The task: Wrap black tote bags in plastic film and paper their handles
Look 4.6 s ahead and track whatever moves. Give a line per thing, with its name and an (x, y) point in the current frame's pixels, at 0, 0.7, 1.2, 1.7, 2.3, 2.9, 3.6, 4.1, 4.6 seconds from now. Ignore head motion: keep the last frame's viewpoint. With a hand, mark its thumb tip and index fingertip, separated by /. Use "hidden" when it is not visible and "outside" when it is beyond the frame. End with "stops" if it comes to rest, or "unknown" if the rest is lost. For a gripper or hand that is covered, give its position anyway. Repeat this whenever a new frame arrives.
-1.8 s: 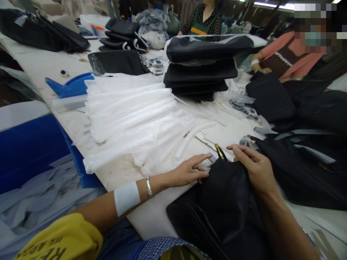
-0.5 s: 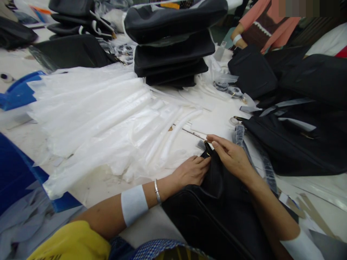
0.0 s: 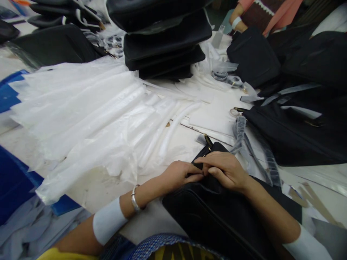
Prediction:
black tote bag: (225, 209) (237, 219) (235, 214) (237, 218) (233, 231) (207, 225) (221, 242) (202, 247) (199, 225)
left hand: (202, 176)/(202, 180) (189, 191)/(195, 180) (192, 229)/(190, 195) (194, 219)/(182, 194) (171, 195)/(167, 191) (169, 188)/(163, 187) (163, 228)/(167, 204) (149, 223)/(163, 208) (161, 200)/(167, 199)
right hand: (207, 169)/(194, 163) (199, 146)/(200, 154) (179, 159)/(182, 161) (180, 161)/(173, 157) (309, 246)/(261, 238) (281, 254)/(271, 236) (288, 259)/(272, 236) (226, 236)/(227, 218) (234, 227)/(237, 218)

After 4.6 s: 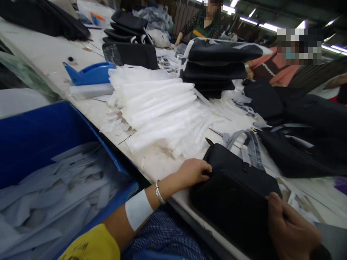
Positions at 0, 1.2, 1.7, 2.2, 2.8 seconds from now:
black tote bag: (239, 196) (252, 209) (256, 217) (259, 225) (248, 214)
plastic film strip: hidden hidden (302, 120) (305, 205) (323, 229)
left hand: (206, 176)/(211, 176) (238, 210)/(244, 192) (237, 203)/(234, 178) (241, 200)/(235, 181) (220, 186)/(216, 166)

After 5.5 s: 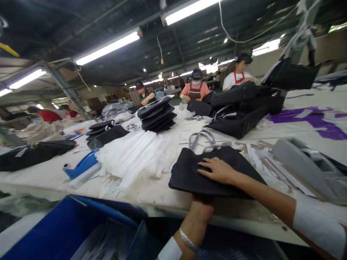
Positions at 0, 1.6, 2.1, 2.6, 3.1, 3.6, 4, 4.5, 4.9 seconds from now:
black tote bag: (214, 173) (221, 179) (222, 179) stops
plastic film strip: hidden hidden (152, 169) (148, 171) (149, 166) (151, 168) (154, 172) (151, 165) (187, 169)
right hand: (199, 171)/(198, 164) (197, 181)/(192, 169) (198, 180)/(193, 171) stops

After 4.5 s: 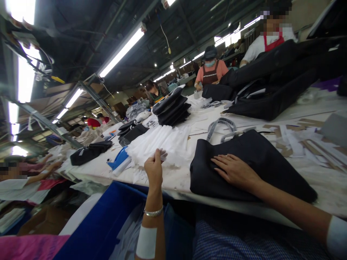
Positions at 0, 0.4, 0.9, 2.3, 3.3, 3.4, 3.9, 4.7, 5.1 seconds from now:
black tote bag: (247, 166) (246, 166) (229, 169) (230, 170) (230, 170) (230, 170) (242, 168) stops
plastic film strip: (165, 155) (203, 158) (203, 162) (199, 162) outside (308, 103) (238, 159) (244, 163) (244, 161)
left hand: (159, 149)/(162, 150) (215, 151)/(217, 147) (227, 160)/(226, 155) (226, 161)/(226, 157) (222, 158)/(222, 153) (219, 156)/(220, 152) (175, 146)/(175, 141) (233, 157)/(241, 152) (203, 135)/(204, 130)
right hand: (216, 169)/(210, 160) (217, 168)/(210, 160) (326, 183)/(313, 182) unknown

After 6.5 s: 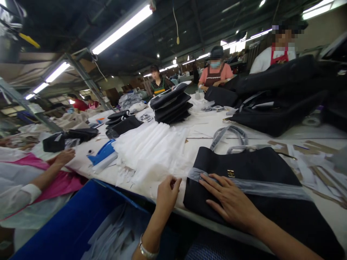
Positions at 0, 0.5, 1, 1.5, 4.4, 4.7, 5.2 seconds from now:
black tote bag: (255, 195) (249, 186) (246, 177) (224, 171) (250, 192) (258, 191) (249, 188)
plastic film strip: (252, 188) (248, 186) (245, 185) (196, 156) (250, 190) (254, 187) (244, 184)
left hand: (180, 177)/(179, 181) (174, 167)/(173, 172) (171, 161)/(175, 158) (198, 165)/(202, 166) (205, 182)/(209, 167) (207, 178)/(210, 165) (226, 186)/(228, 173)
right hand: (209, 199)/(199, 181) (210, 200)/(200, 182) (208, 196)/(199, 181) (212, 200)/(202, 186) (226, 221)/(220, 191) (223, 216)/(221, 188) (230, 214)/(227, 192)

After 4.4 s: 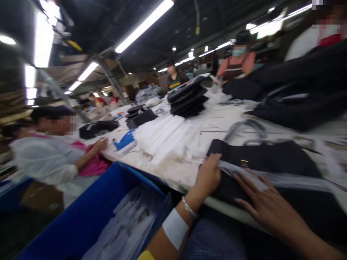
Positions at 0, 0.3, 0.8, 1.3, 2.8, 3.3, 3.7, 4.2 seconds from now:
black tote bag: (266, 181) (275, 181) (264, 178) (257, 177) (241, 178) stops
plastic film strip: (266, 178) (272, 177) (260, 175) (257, 177) (242, 172) stops
left hand: (219, 168)/(224, 156) (222, 166)/(225, 154) (241, 176)/(244, 164) (249, 181)/(244, 163) (252, 191)/(259, 179) stops
right hand: (238, 203)/(234, 178) (236, 199)/(236, 176) (242, 199)/(241, 180) (275, 193)/(262, 175) outside unknown

